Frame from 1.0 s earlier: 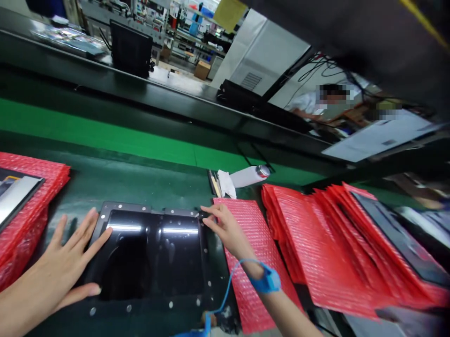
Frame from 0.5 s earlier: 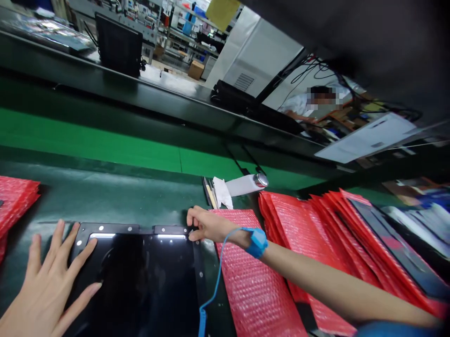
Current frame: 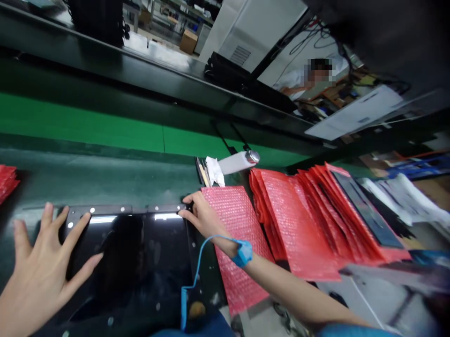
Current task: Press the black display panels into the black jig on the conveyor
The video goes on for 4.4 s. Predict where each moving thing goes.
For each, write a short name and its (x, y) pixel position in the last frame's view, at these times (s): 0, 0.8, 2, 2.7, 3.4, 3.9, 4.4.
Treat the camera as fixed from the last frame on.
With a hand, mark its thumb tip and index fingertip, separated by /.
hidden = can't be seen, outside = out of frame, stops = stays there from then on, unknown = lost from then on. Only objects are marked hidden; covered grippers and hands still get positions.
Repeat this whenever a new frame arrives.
black display panel: (127, 266) (125, 252) (145, 256) (142, 253) (146, 254) (101, 107) (72, 103)
right hand: (180, 210)/(186, 200) (189, 282)/(194, 230) (187, 249)/(189, 225) (155, 218)/(142, 205) (151, 228)/(150, 216) (262, 236)/(261, 209) (316, 250)/(317, 239)

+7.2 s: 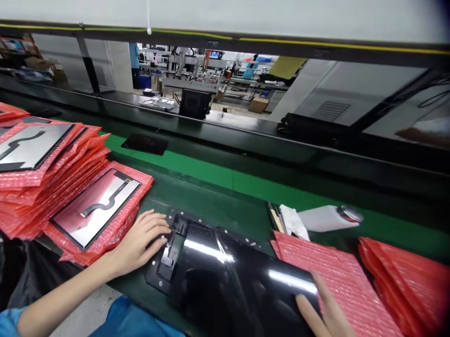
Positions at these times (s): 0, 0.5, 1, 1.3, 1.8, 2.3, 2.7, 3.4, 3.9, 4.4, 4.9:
left hand: (163, 239)/(172, 229) (169, 253)/(179, 226) (170, 252)/(178, 226) (168, 248)/(178, 226) (166, 242)/(178, 228) (169, 262)/(180, 228) (166, 258)/(178, 229) (179, 241)/(185, 213) (177, 243)/(185, 217) (159, 263)/(173, 235) (163, 265)/(172, 235)

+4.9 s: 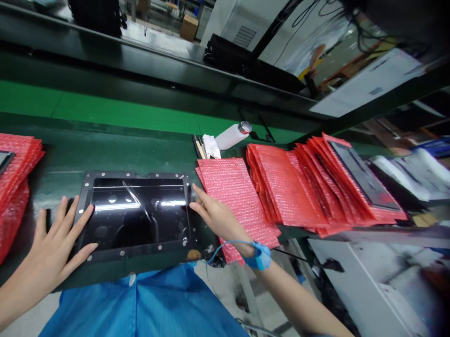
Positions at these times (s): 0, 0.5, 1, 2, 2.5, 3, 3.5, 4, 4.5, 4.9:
black display panel: (137, 214) (125, 219) (126, 221) (76, 88) hidden hidden hidden hidden hidden hidden
stack of silver-backed display panels: (4, 161) (4, 161) (4, 161) (4, 161) (4, 161) outside (19, 170) (5, 169) outside outside
bunch of red bubble-wrap sleeves: (15, 183) (15, 183) (15, 183) (15, 183) (15, 183) outside (40, 160) (9, 93) outside outside
left hand: (92, 240)/(92, 207) (106, 258)/(81, 209) (106, 256)/(81, 208) (65, 65)/(65, 69) outside outside unknown
right hand: (192, 203)/(191, 185) (155, 183)/(138, 169) (149, 182)/(141, 165) unknown

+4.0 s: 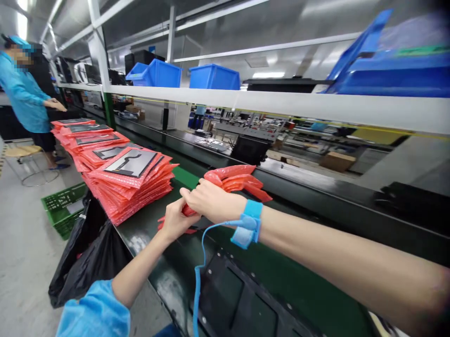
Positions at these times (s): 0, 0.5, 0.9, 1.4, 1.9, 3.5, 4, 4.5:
stack of silver-backed display panels: (192, 213) (186, 208) (182, 215) (182, 214) (177, 208) (178, 208) (177, 209) (170, 211)
bunch of red bubble-wrap sleeves: (221, 190) (181, 188) (181, 184) (181, 185) (188, 159) hidden hidden hidden
left hand: (200, 212)/(192, 209) (168, 208)/(166, 208) (181, 185)/(173, 158) (184, 178)/(181, 180) (182, 152)/(178, 143) unknown
right hand: (194, 202)/(194, 204) (208, 204)/(216, 180) (190, 203)/(197, 197) (189, 206)/(198, 192) (189, 204)/(195, 199) (184, 204)/(190, 200) (185, 208)/(190, 203) (179, 222)/(198, 214)

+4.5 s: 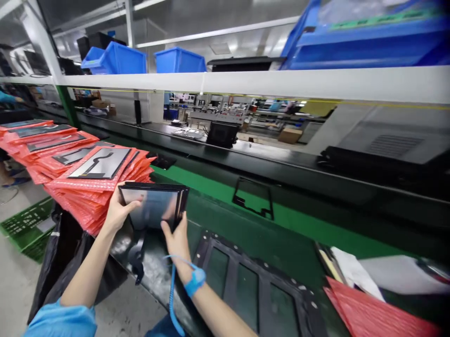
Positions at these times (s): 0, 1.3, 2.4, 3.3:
stack of silver-backed display panels: (155, 207) (144, 199) stops
left hand: (143, 198)/(134, 181) (134, 193)/(132, 190) stops
right hand: (165, 216)/(183, 203) (175, 207)/(176, 211) (170, 198)/(169, 201) (167, 206)/(168, 209)

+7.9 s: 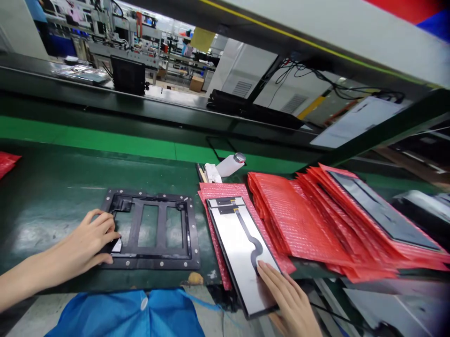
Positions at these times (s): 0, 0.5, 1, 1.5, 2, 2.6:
black display panel: (244, 255) (203, 239) (158, 222) (154, 221) (154, 220) (154, 225)
left hand: (114, 250)/(121, 238) (114, 247)/(122, 227) (110, 234)/(116, 208) (107, 230)/(114, 208) (106, 231)/(113, 209) (103, 222)/(115, 207)

